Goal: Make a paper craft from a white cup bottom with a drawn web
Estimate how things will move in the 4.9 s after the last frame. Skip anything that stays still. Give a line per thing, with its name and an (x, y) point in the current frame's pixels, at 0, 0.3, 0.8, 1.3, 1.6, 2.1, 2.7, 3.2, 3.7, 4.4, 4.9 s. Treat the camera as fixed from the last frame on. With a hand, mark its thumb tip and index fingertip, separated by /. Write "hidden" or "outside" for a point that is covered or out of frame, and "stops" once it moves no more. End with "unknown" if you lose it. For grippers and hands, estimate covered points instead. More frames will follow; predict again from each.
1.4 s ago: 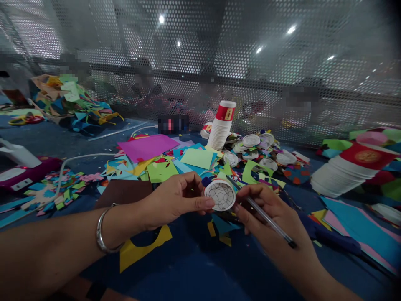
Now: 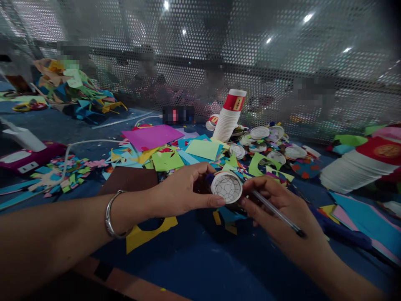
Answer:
white cup bottom with drawn web and green backing: (226, 187) (227, 186) (226, 186) (226, 191) (225, 187) (226, 188) (227, 192) (230, 203) (232, 203) (232, 204) (226, 240)
clear pen with black end: (276, 211) (277, 211) (276, 211) (275, 209) (277, 211) (279, 209) (278, 208) (279, 207) (278, 210) (281, 206) (282, 201)
left hand: (230, 204)/(220, 185) (230, 203)/(221, 183) (228, 201)/(219, 181) (227, 203)/(218, 183) (227, 201)/(218, 181) (228, 204)/(218, 181) (230, 211)/(227, 177) (235, 221)/(234, 181) (232, 233)/(236, 182) (237, 236)/(237, 190) (223, 270)/(228, 224)
right hand: (242, 195)/(243, 190) (243, 196)/(244, 191) (242, 196)/(245, 191) (242, 196)/(244, 191) (242, 196)/(245, 191) (244, 193)/(248, 189) (248, 191)/(249, 188) (250, 190)/(248, 188) (245, 195)/(243, 191) (244, 191)/(245, 189) (248, 188)/(251, 186)

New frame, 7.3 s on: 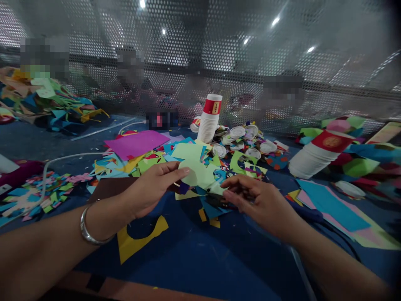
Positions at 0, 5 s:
white cup bottom with drawn web and green backing: (195, 173) outside
left hand: (194, 170)/(194, 175) outside

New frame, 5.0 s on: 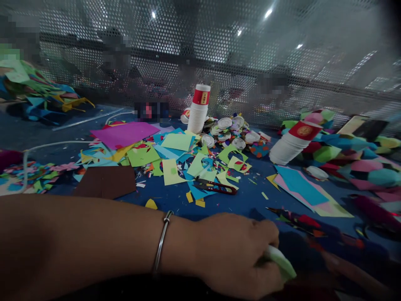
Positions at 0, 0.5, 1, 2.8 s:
white cup bottom with drawn web and green backing: (281, 262) (281, 267) (231, 173) (193, 171)
left hand: (288, 282)/(276, 253) (279, 297)/(271, 266) (236, 166)/(228, 169) (193, 172)/(196, 168)

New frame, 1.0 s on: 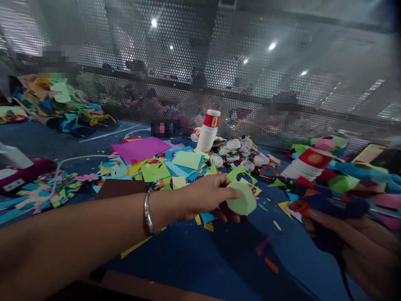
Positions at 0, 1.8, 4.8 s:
white cup bottom with drawn web and green backing: (241, 199) (203, 192) (197, 179)
dark blue hot glue gun: (332, 209) hidden (278, 207)
left hand: (246, 192)/(238, 194) (203, 193)/(206, 189) (193, 178)/(192, 172)

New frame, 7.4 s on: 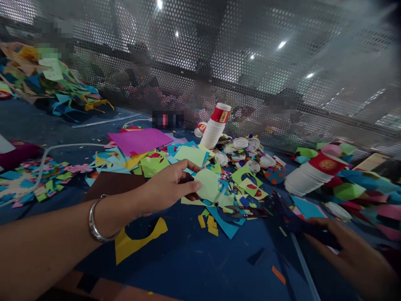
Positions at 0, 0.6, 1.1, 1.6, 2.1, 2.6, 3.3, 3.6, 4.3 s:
white cup bottom with drawn web and green backing: (207, 184) (205, 182) (203, 178) (200, 175) (202, 186) (206, 199) (202, 192) (201, 191) (202, 197)
dark blue hot glue gun: (300, 223) (285, 221) stops
small yellow paper piece: hidden hidden hidden hidden (211, 221) (211, 221) (211, 221) (209, 222) (220, 213)
left hand: (202, 184)/(201, 174) (202, 182)/(200, 174) (199, 178)/(197, 171) (197, 175)/(196, 168) (200, 183)/(200, 177) (205, 193)/(205, 190) (202, 185)/(203, 181) (202, 184)/(202, 181) (204, 190)/(204, 186)
right hand: (308, 232)/(305, 223) (245, 230)/(236, 228) (217, 220)/(208, 224) (217, 226)/(213, 231) (229, 212)/(230, 216) (226, 210)/(227, 212) (218, 221)/(213, 225) (217, 219)/(215, 226) (222, 213)/(225, 217)

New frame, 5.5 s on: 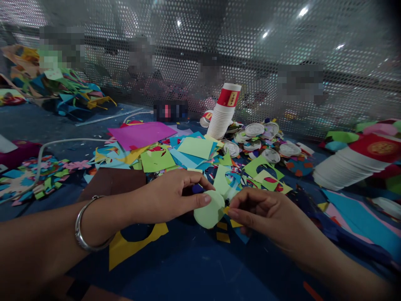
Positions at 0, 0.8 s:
white cup bottom with drawn web and green backing: (209, 209) (210, 219)
small yellow paper piece: (227, 211) (224, 222)
left hand: (215, 199)/(213, 196) (216, 208)/(217, 206)
right hand: (224, 211)/(230, 215) (221, 229)/(229, 222)

